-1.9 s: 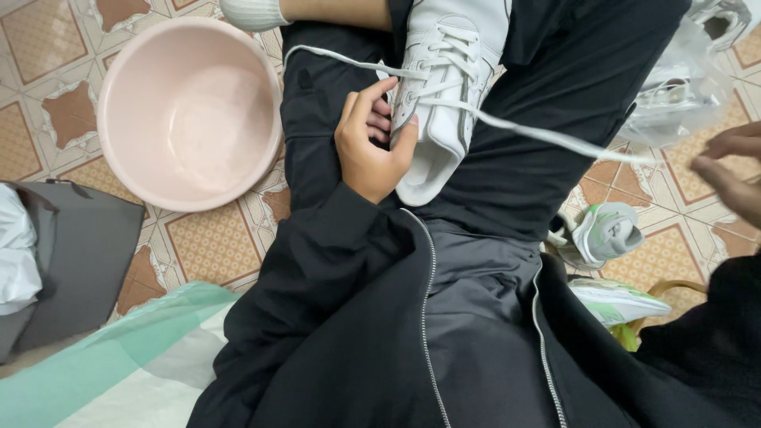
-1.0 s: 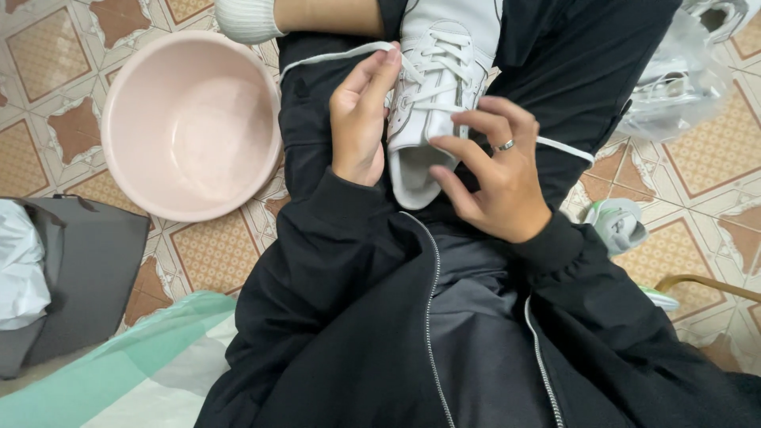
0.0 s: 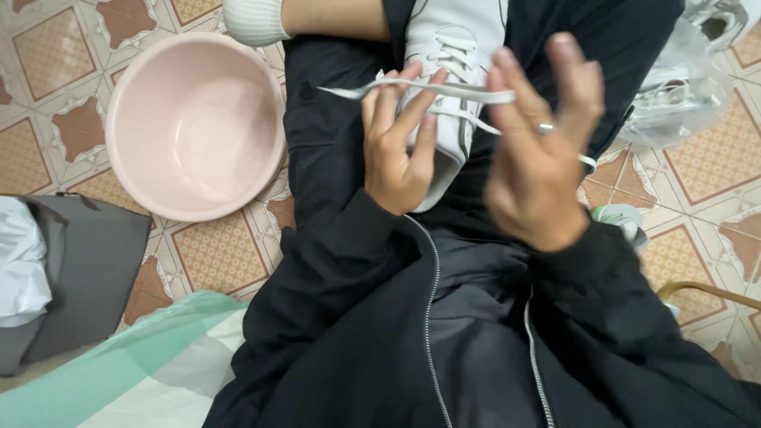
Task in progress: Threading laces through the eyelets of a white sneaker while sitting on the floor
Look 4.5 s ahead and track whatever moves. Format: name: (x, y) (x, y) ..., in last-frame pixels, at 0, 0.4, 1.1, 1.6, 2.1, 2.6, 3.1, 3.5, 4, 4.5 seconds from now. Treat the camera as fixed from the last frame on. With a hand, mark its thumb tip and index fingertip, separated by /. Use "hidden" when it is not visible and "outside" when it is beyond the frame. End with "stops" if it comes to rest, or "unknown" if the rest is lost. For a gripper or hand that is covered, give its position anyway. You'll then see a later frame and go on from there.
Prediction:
white shoelace: (452, 92) (526, 102) (504, 89) (462, 147) (447, 192) (458, 109) (435, 108) (445, 105) (453, 105) (455, 109)
left hand: (436, 119)/(447, 76) (458, 100)/(457, 93) (424, 96)/(403, 102) (416, 105)/(434, 106) (426, 136)/(454, 95) (356, 70)/(359, 70) (325, 94)/(328, 96) (438, 144)/(439, 135) (451, 139)/(450, 134) (457, 134)/(460, 115)
right hand: (496, 124)/(487, 63) (680, 131)/(701, 102) (644, 82)/(648, 64) (533, 134)/(509, 131) (496, 208)/(476, 193) (561, 114)/(556, 96) (498, 102)/(488, 91) (488, 104)/(491, 90) (484, 110)/(498, 104) (478, 106)/(498, 112)

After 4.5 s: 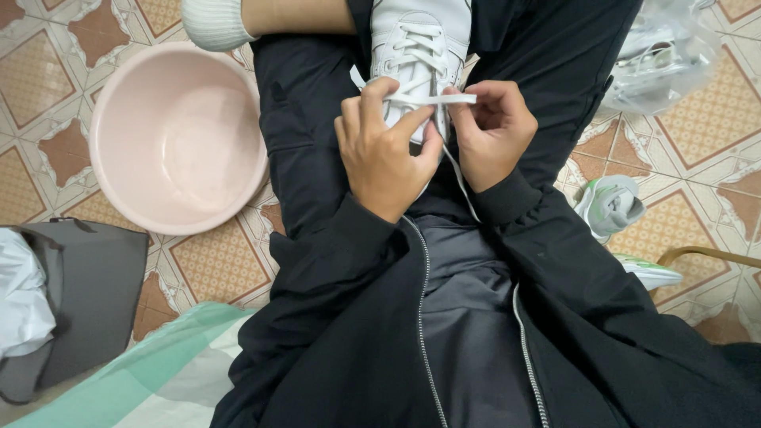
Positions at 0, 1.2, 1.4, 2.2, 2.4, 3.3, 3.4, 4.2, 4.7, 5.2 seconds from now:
white shoelace: (426, 99) (425, 94) (424, 93) (411, 108) (412, 107) (413, 107) (412, 108) (391, 139) (386, 151) (392, 164)
left hand: (429, 124)/(429, 105) (430, 119)/(430, 105) (427, 120)/(426, 111) (385, 134)/(386, 138) (380, 132)/(382, 134) (412, 129)/(400, 153) (404, 134)/(392, 160) (174, 247)/(178, 262) (106, 353)/(121, 352) (190, 412)/(202, 415)
right hand: (449, 93)/(469, 97) (440, 122)/(451, 107) (443, 122)/(451, 108) (443, 117)/(447, 101) (443, 116)/(450, 99) (444, 115)/(449, 101) (443, 116)/(447, 103) (449, 119)/(452, 106) (446, 121)/(450, 106) (431, 127)/(429, 112)

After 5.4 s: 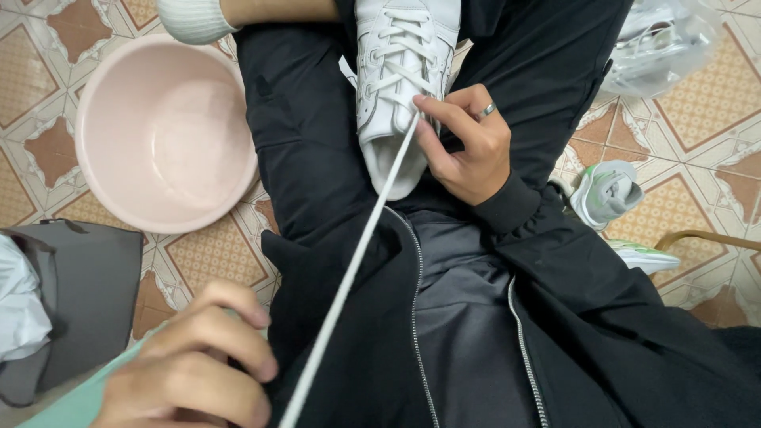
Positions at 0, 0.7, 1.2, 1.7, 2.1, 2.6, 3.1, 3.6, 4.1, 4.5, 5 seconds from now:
white shoelace: (395, 166) (401, 149) (407, 75) (411, 70) (408, 68) (404, 71) (406, 71) stops
left hand: (237, 413)/(253, 414) (367, 214)/(370, 226) (378, 116)/(364, 87) (374, 116)/(364, 90) (372, 115)/(362, 92) (390, 125)/(378, 114) (374, 111)/(380, 66) (382, 87)/(381, 46) (383, 87)/(381, 51) (419, 122)/(410, 105) (429, 126)/(425, 98)
right hand: (417, 120)/(419, 98) (443, 129)/(432, 94) (431, 93)/(441, 89) (435, 80)/(440, 76) (437, 69)/(435, 66) (431, 85)/(420, 78) (429, 97)/(414, 87) (426, 92)/(427, 74) (436, 85)/(449, 81) (422, 95)/(451, 71) (437, 99)/(449, 80)

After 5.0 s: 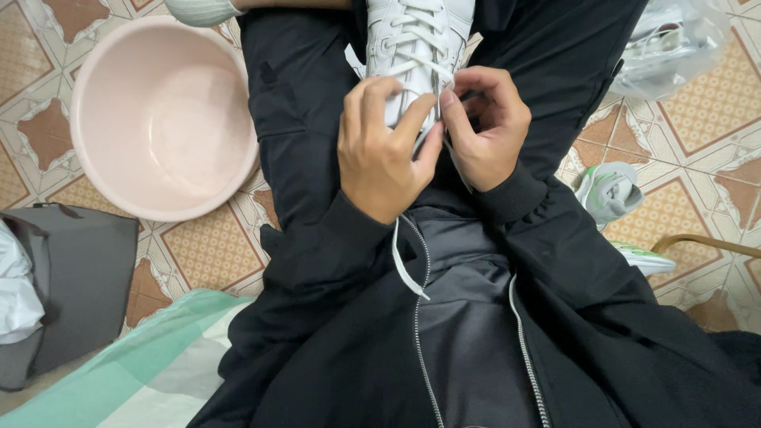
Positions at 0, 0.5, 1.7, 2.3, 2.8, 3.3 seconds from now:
white shoelace: (419, 64) (417, 63) (396, 89) (398, 78) (415, 55) (412, 68)
left hand: (435, 125)/(433, 95) (413, 111)/(410, 105) (362, 91)/(364, 94) (388, 116)/(379, 89) (417, 93)/(413, 85) (403, 82)/(391, 101)
right hand: (444, 97)/(457, 78) (450, 86)/(455, 51) (424, 105)/(438, 80) (425, 106)/(437, 81) (433, 103)/(452, 70) (440, 102)/(458, 72)

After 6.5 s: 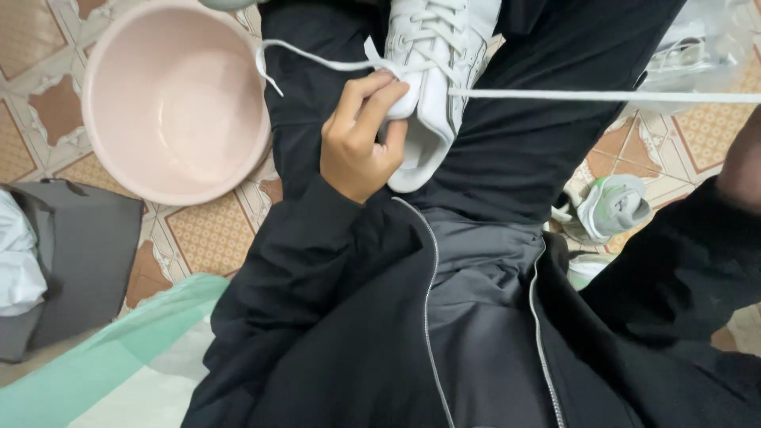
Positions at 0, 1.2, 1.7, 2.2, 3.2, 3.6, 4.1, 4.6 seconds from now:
white sneaker: (434, 83) (432, 82) (431, 82) (433, 80) (403, 124) stops
white shoelace: hidden hidden hidden (479, 102) (343, 70) (334, 71) stops
left hand: (395, 117)/(403, 88) (388, 125)/(415, 95) (411, 109)/(419, 96) (418, 116)/(416, 94) (392, 122)/(385, 117) (390, 122)/(385, 118) (388, 124)/(385, 120) (379, 117)/(366, 127)

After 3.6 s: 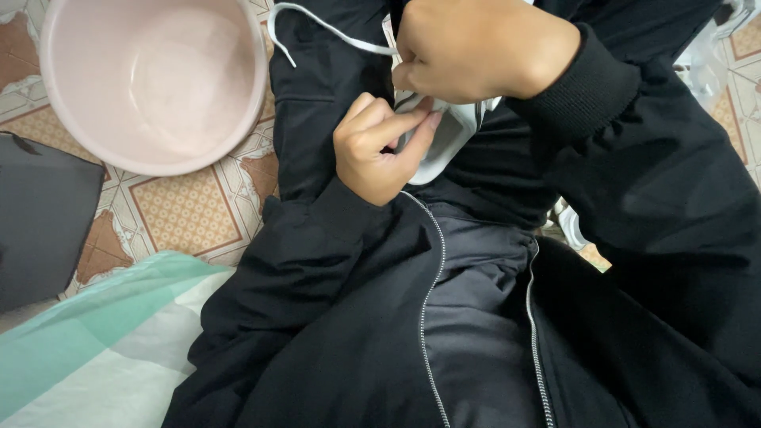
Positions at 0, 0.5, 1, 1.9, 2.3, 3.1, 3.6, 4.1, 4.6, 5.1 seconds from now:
white sneaker: (449, 119) (447, 117) (447, 119) (439, 117) (440, 117) (443, 72) (443, 67) (442, 68) (453, 70) (456, 72)
white shoelace: (378, 49) (372, 50) (373, 46) (385, 51) (386, 51) (424, 56) (427, 55) (430, 57) (441, 68) (473, 128)
left hand: (434, 116)/(433, 110) (432, 117)/(433, 113) (421, 108)/(406, 116) (418, 99)/(399, 64) (415, 95)/(400, 63) (407, 92)/(400, 69) (405, 89)/(402, 72) (401, 89)/(406, 69) (402, 89)/(406, 71) (401, 90)/(402, 75)
right hand: (409, 70)/(426, 74) (403, 74)/(429, 77) (400, 70)/(425, 67) (430, 73)/(420, 53) (422, 68)/(414, 49) (438, 86)/(449, 80) (415, 86)/(426, 75) (427, 92)/(436, 94) (487, 154)/(492, 160) (633, 210)/(629, 214)

